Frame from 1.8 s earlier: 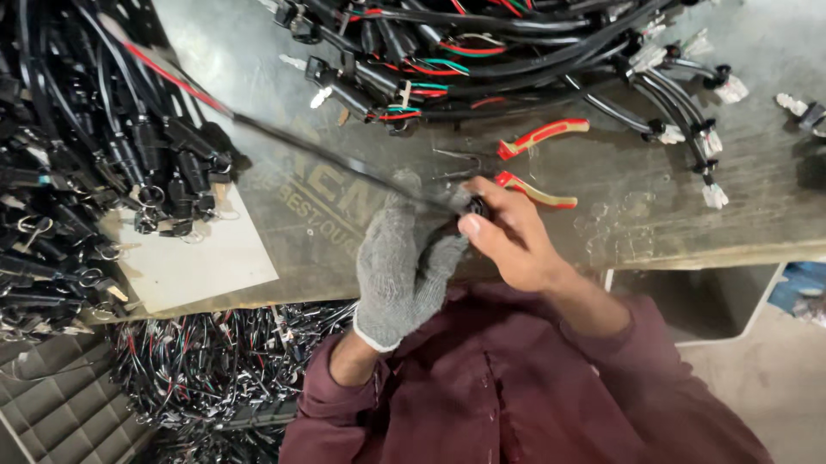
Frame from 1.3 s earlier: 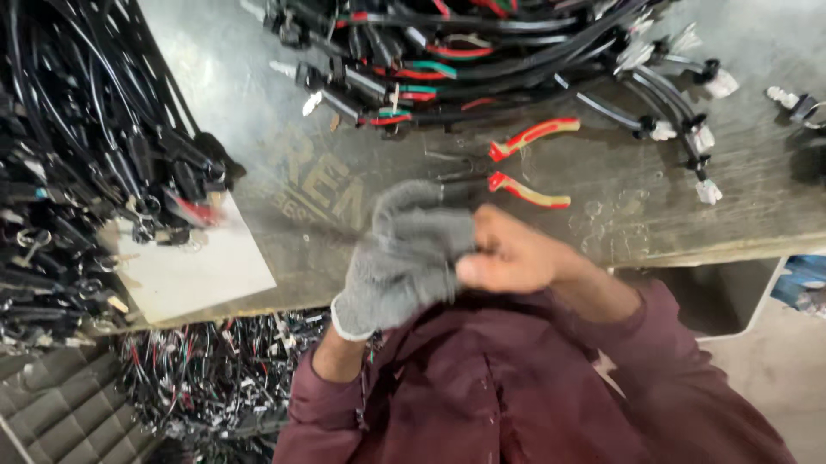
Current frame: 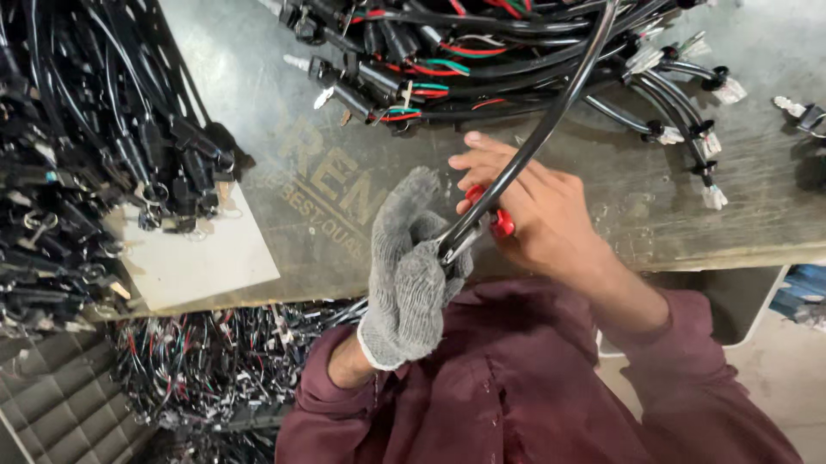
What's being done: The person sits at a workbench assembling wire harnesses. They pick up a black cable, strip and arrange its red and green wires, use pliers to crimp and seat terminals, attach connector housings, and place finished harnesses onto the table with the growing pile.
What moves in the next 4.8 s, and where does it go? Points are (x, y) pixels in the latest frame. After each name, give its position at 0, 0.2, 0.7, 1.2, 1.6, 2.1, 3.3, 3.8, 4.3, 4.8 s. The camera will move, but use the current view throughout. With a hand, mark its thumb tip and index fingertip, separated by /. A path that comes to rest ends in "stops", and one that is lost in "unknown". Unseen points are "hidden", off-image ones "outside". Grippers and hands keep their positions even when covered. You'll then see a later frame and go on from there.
red and yellow needle-nose pliers: (490, 213) (495, 216) (494, 230) (491, 245) (488, 245) (493, 212) (507, 156) stops
black key-switch wire harness: (519, 161) (519, 152) (511, 154) (518, 154) (559, 254) (492, 167) (122, 148) stops
black key-switch wire harness: hidden hidden hidden hidden hidden hidden (531, 120) (424, 290) (522, 303) (441, 176)
left hand: (444, 269)/(438, 224) (451, 253)/(423, 193) (457, 255)/(424, 201) (440, 255)/(435, 205) (471, 330)/(486, 244) (430, 248)/(401, 196) (437, 236)/(419, 207) (382, 259)/(396, 222) (487, 310)/(499, 285) (423, 220)/(426, 188)
right hand: (485, 213)/(485, 195) (481, 198)/(490, 183) (484, 236)/(482, 203) (464, 264)/(487, 223) (464, 257)/(478, 230) (481, 219)/(491, 190) (531, 137)/(488, 167) (419, 310)/(430, 285) (531, 338)/(460, 298) (647, 102)/(597, 84)

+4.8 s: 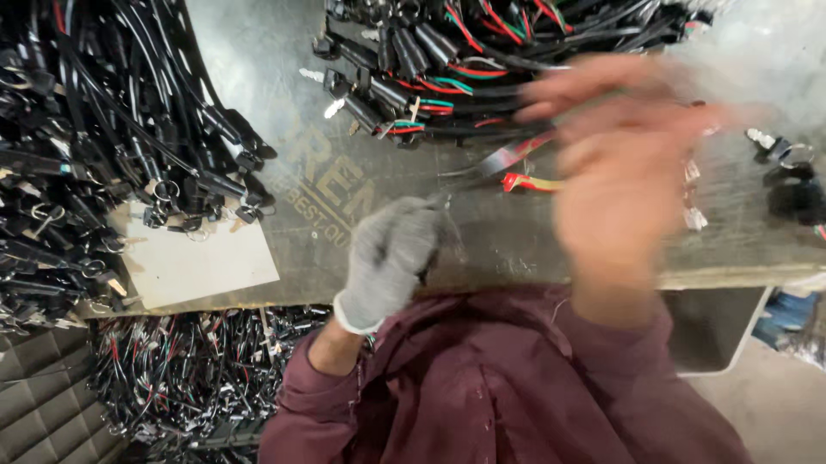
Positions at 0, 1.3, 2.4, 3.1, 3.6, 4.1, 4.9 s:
red and yellow needle-nose pliers: (508, 173) (508, 173) (508, 173) (507, 169) (495, 216) (488, 217) (494, 245)
black key-switch wire harness: (445, 187) (358, 236) (348, 290) (414, 133) (483, 160) (464, 146) (524, 162)
left hand: (426, 227)/(430, 197) (446, 254)/(428, 182) (457, 297)/(463, 282) (422, 229)/(431, 207) (469, 282)/(435, 217) (453, 274)/(428, 198) (430, 265)/(427, 209)
right hand: (635, 126)/(591, 109) (473, 242)/(460, 213) (454, 290)/(452, 289) (487, 197)/(517, 141) (485, 223)/(468, 196) (477, 230)/(478, 202) (481, 257)/(498, 230)

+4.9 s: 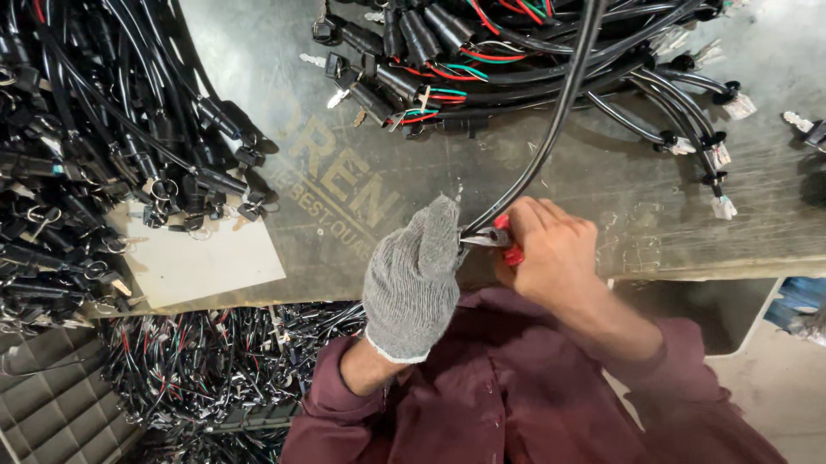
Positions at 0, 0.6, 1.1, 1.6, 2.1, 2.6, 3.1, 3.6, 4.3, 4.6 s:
red and yellow needle-nose pliers: (507, 238) (498, 259) (490, 247) (502, 185) stops
black key-switch wire harness: (542, 152) (575, 227) (509, 180) hidden hidden hidden hidden hidden hidden hidden
black key-switch wire harness: hidden hidden hidden (577, 5) (557, 235) (423, 365) (408, 284) (593, 328) (364, 242) (379, 281)
left hand: (442, 262)/(439, 205) (482, 343)/(491, 266) (454, 281)/(425, 219) (409, 227)/(368, 165) (490, 314)/(500, 268) (508, 307)/(506, 269) (374, 286)/(407, 258) (549, 336)/(528, 286) (440, 253)/(429, 240) (460, 265)/(440, 237)
right hand: (494, 251)/(511, 223) (456, 274)/(488, 253) (469, 249)/(487, 222) (543, 47)/(557, 32) (560, 226)/(557, 221) (459, 372)/(451, 366) (455, 295)/(474, 272) outside/(732, 420) (458, 270)/(454, 228) (476, 276)/(474, 225)

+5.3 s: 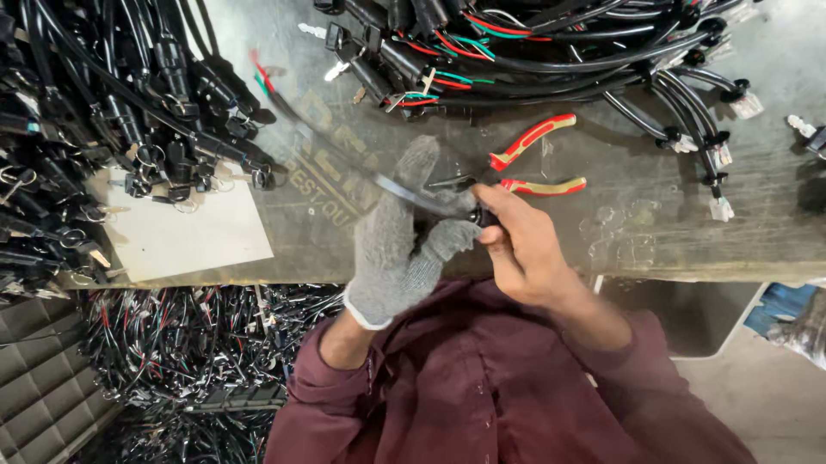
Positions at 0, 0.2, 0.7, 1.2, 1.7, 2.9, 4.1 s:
red and yellow needle-nose pliers: (502, 174) (502, 174) (502, 174) (502, 174) (503, 175) (504, 223) (501, 233)
black key-switch wire harness: (387, 184) (424, 115) (410, 160) (434, 171) (411, 96) (511, 136) (577, 223)
left hand: (463, 230)/(426, 171) (476, 249)/(445, 187) (492, 248)/(496, 198) (492, 241)/(497, 226) (435, 222)/(440, 191) (478, 255)/(446, 192) (486, 312)/(500, 224)
right hand: (483, 225)/(481, 191) (496, 223)/(479, 199) (492, 224)/(467, 203) (485, 255)/(463, 216) (489, 211)/(512, 154) (489, 231)/(501, 205) (468, 236)/(489, 218)

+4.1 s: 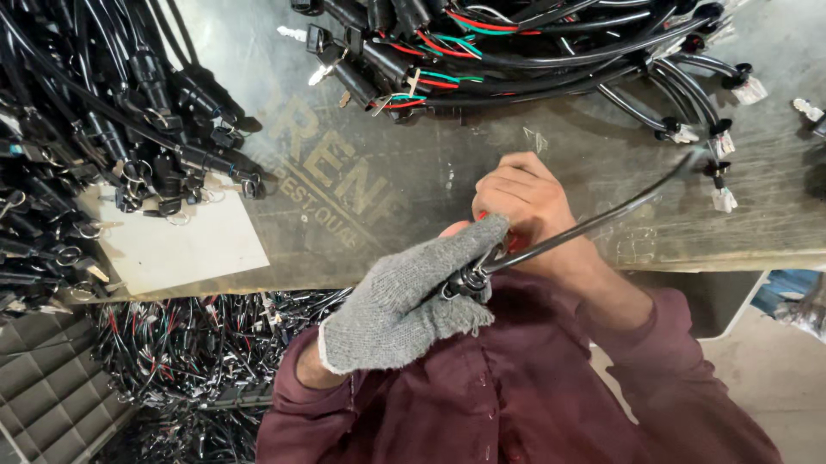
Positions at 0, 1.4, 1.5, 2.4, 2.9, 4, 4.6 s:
red and yellow needle-nose pliers: (497, 232) (511, 172) stops
black key-switch wire harness: (568, 235) (225, 51) stops
black key-switch wire harness: hidden (713, 116) (702, 98) (430, 322) (459, 247) (395, 237) (385, 154)
left hand: (482, 318)/(493, 229) (575, 415)/(576, 327) (566, 368)/(560, 282) (441, 260)/(454, 236) (484, 296)/(493, 277) (466, 233)/(440, 199) (470, 235)/(449, 171)
right hand: (464, 236)/(484, 218) (696, 99)/(687, 96) (664, 168)/(658, 184) (449, 340)/(443, 327) (487, 333)/(485, 297) (497, 239)/(498, 189) (494, 226)/(483, 191)

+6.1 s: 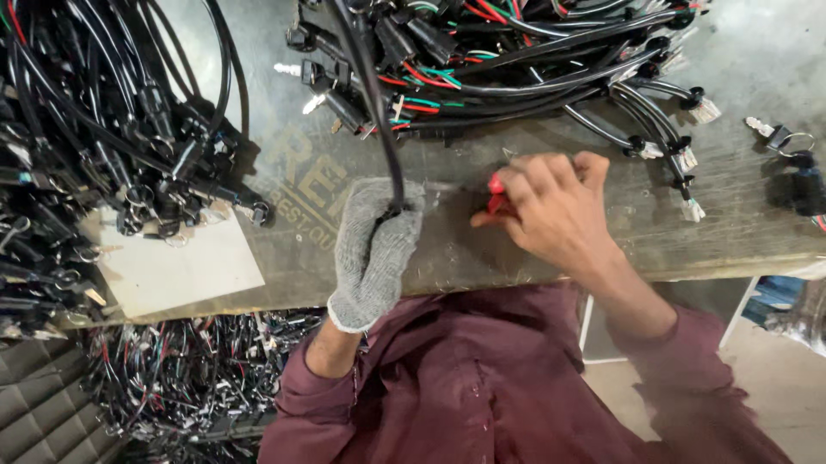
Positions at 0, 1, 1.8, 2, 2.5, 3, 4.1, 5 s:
red and yellow needle-nose pliers: (497, 195) (488, 218) (492, 242) (486, 244) (487, 250) (497, 187) (518, 175) (518, 175)
black key-switch wire harness: (381, 116) (482, 144) (523, 159) (517, 150) (546, 217) (236, 197) hidden hidden
black key-switch wire harness: hidden hidden hidden hidden hidden hidden (496, 213) (621, 220)
left hand: (404, 227)/(407, 205) (462, 251)/(422, 189) (434, 264)/(431, 214) (455, 269)/(432, 206) (473, 325)/(481, 244) (308, 224)/(230, 175) (441, 281)/(446, 257) (470, 267)/(460, 234)
right hand: (478, 220)/(506, 167) (477, 229)/(482, 199) (476, 253)/(491, 224) (463, 258)/(480, 228) (441, 257)/(479, 238) (464, 212)/(497, 159) (481, 253)/(502, 235) (659, 224)/(589, 261)

